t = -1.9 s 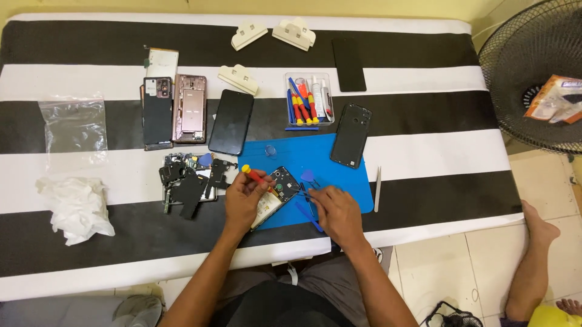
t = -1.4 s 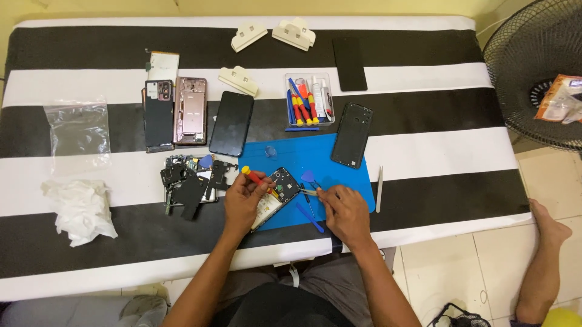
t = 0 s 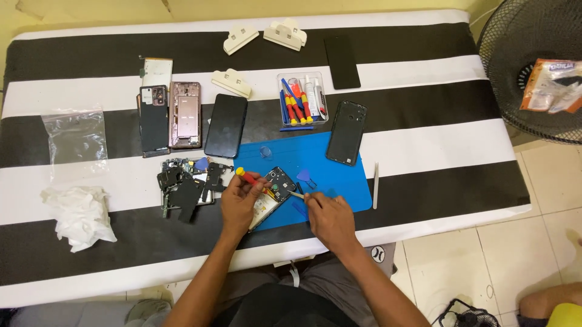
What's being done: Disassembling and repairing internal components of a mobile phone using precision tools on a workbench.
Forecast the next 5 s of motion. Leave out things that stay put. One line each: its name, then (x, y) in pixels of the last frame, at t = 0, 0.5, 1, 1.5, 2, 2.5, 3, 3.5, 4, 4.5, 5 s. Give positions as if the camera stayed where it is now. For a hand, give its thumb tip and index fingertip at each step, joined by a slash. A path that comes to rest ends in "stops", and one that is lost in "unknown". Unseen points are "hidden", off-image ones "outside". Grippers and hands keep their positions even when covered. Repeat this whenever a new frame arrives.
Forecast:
red and yellow precision screwdriver: (252, 180) (251, 180) (250, 179) (252, 180) (256, 182) (272, 185) stops
metal tweezers with dark grip: (303, 197) (304, 196) (297, 195) (307, 194) (318, 197) (323, 196) (277, 195) (274, 199) (277, 196) stops
left hand: (263, 183)/(260, 176) (261, 182)/(258, 175) (262, 182)/(259, 175) (266, 182)/(259, 177) (269, 185)/(263, 180) (287, 194)/(271, 193) (285, 188)/(271, 192) (278, 184)/(285, 177) (282, 192)/(280, 180) (279, 182)/(288, 179) (280, 189)/(282, 167)
right hand: (309, 202)/(303, 200) (306, 199)/(301, 195) (302, 201)/(296, 195) (317, 201)/(308, 197) (326, 201)/(320, 198) (303, 190)/(311, 170) (287, 181)/(278, 180) (283, 177)/(275, 180) (285, 178)/(279, 184) (285, 181)/(280, 186) (288, 182)/(278, 183)

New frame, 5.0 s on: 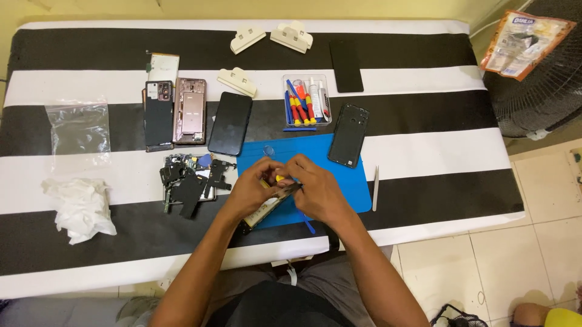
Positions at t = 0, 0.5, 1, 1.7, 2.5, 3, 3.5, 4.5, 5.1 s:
red and yellow precision screwdriver: (278, 180) (279, 179) (280, 179) (282, 178) (279, 171) (270, 170) (271, 170) (272, 171) (270, 175)
metal tweezers with dark grip: (285, 192) (285, 190) (288, 190) (288, 188) (286, 186) (280, 179) (273, 180) (273, 181) (279, 192)
left hand: (283, 188)/(286, 167) (285, 187)/(293, 181) (281, 190)/(283, 177) (284, 186)/(289, 178) (281, 184)/(285, 167) (271, 173)/(274, 160) (273, 174)/(276, 166) (273, 175)/(277, 168) (270, 184)/(270, 182)
right hand: (292, 181)/(282, 182) (298, 178)/(282, 179) (300, 179)/(282, 181) (302, 177)/(284, 180) (280, 161)/(277, 158) (281, 161)/(266, 152) (283, 165)/(271, 158) (287, 168)/(271, 159) (281, 172)/(270, 183)

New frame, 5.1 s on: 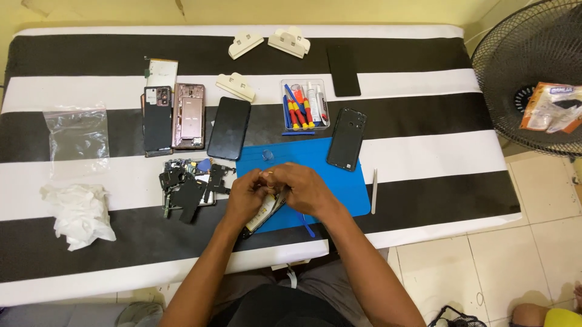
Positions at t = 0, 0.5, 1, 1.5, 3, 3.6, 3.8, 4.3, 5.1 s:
left hand: (270, 187)/(269, 185) (272, 189)/(263, 187) (269, 189)/(263, 185) (270, 182)/(275, 177) (277, 187)/(276, 183) (278, 188)/(282, 182) (274, 186)/(278, 181) (274, 182)/(278, 180) (270, 182)/(274, 187)
right hand: (282, 176)/(270, 187) (274, 180)/(264, 191) (271, 177)/(251, 182) (284, 175)/(270, 182) (274, 177)/(267, 185) (267, 173)/(270, 188) (267, 176)/(272, 190) (275, 171)/(264, 179) (265, 177)/(260, 188)

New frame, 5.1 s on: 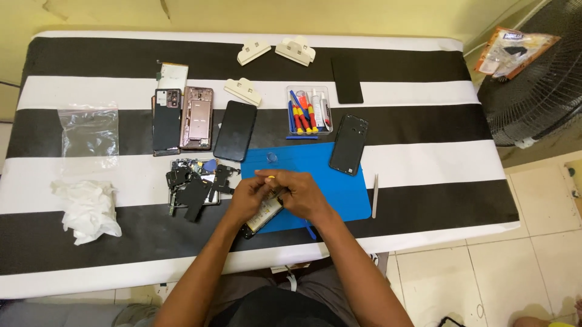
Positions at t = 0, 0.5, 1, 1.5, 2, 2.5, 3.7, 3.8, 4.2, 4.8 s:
red and yellow precision screwdriver: (271, 179) (275, 180) (273, 180) (275, 179) (277, 178) (277, 178) (270, 179) (265, 182) (258, 182) (255, 178)
metal tweezers with dark grip: (277, 193) (281, 193) (282, 194) (282, 192) (285, 189) (283, 189) (281, 187) (283, 184) (288, 189) (290, 191)
left hand: (272, 183)/(276, 188) (273, 184)/(275, 183) (278, 193)/(272, 184) (275, 184)/(279, 184) (277, 183)/(283, 180) (274, 184)/(282, 184) (279, 188)/(274, 181) (279, 190)/(267, 182) (274, 185)/(269, 184) (271, 178)/(264, 179)
right hand: (269, 176)/(264, 186) (277, 177)/(269, 190) (275, 178)/(268, 188) (278, 175)/(267, 183) (282, 172)/(270, 181) (281, 173)/(271, 179) (274, 177)/(269, 174) (281, 184)/(280, 170) (297, 189)/(293, 187) (291, 190)/(286, 191)

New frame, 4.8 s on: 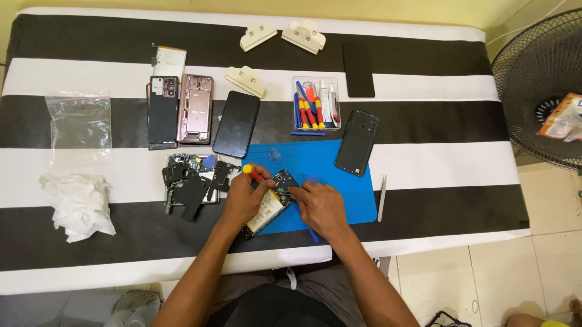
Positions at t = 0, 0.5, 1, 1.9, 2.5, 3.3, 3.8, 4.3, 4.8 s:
red and yellow precision screwdriver: (257, 177) (242, 175) (247, 178) (249, 177) (250, 177) (252, 177) (253, 178) (259, 179) (259, 180)
metal tweezers with dark grip: (295, 193) (312, 188) (311, 203) (312, 199) (308, 200) (298, 196) (300, 195) (300, 190) (303, 186)
left hand: (275, 178)/(267, 178) (262, 177)/(241, 158) (256, 176)/(250, 162) (259, 177)/(253, 163) (261, 177)/(255, 163) (263, 177)/(255, 163) (263, 177)/(256, 164) (269, 182)/(263, 164) (270, 181)/(263, 164)
right hand: (296, 192)/(290, 192) (316, 193)/(313, 187) (314, 207)/(312, 202) (318, 203)/(315, 200) (313, 202)/(309, 200) (305, 202)/(299, 198) (307, 201)/(302, 196) (303, 197)/(301, 192) (308, 188)/(304, 185)

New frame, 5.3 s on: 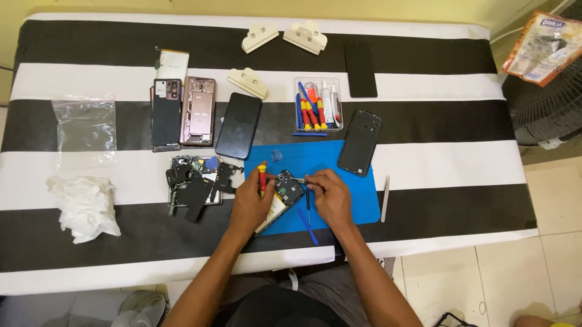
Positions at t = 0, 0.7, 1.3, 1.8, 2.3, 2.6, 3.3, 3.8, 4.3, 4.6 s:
red and yellow precision screwdriver: (263, 180) (264, 180) (264, 179) (259, 175) (268, 152) (272, 154) (281, 155) (281, 162) (276, 161) (275, 161)
left hand: (272, 181)/(266, 163) (273, 183)/(266, 163) (273, 182)/(267, 164) (269, 177)/(266, 165) (273, 152)/(275, 145) (276, 151)/(277, 148) (290, 157)/(287, 156) (295, 157)/(288, 162) (287, 163)/(291, 164) (294, 164)/(290, 163)
right hand: (310, 182)/(305, 179) (313, 180)/(305, 179) (314, 173)/(306, 175) (309, 177)/(304, 175) (310, 179)/(305, 175) (310, 178)/(305, 173) (312, 182)/(306, 171) (279, 154)/(281, 151) (287, 152)/(273, 150) (287, 153)/(275, 149)

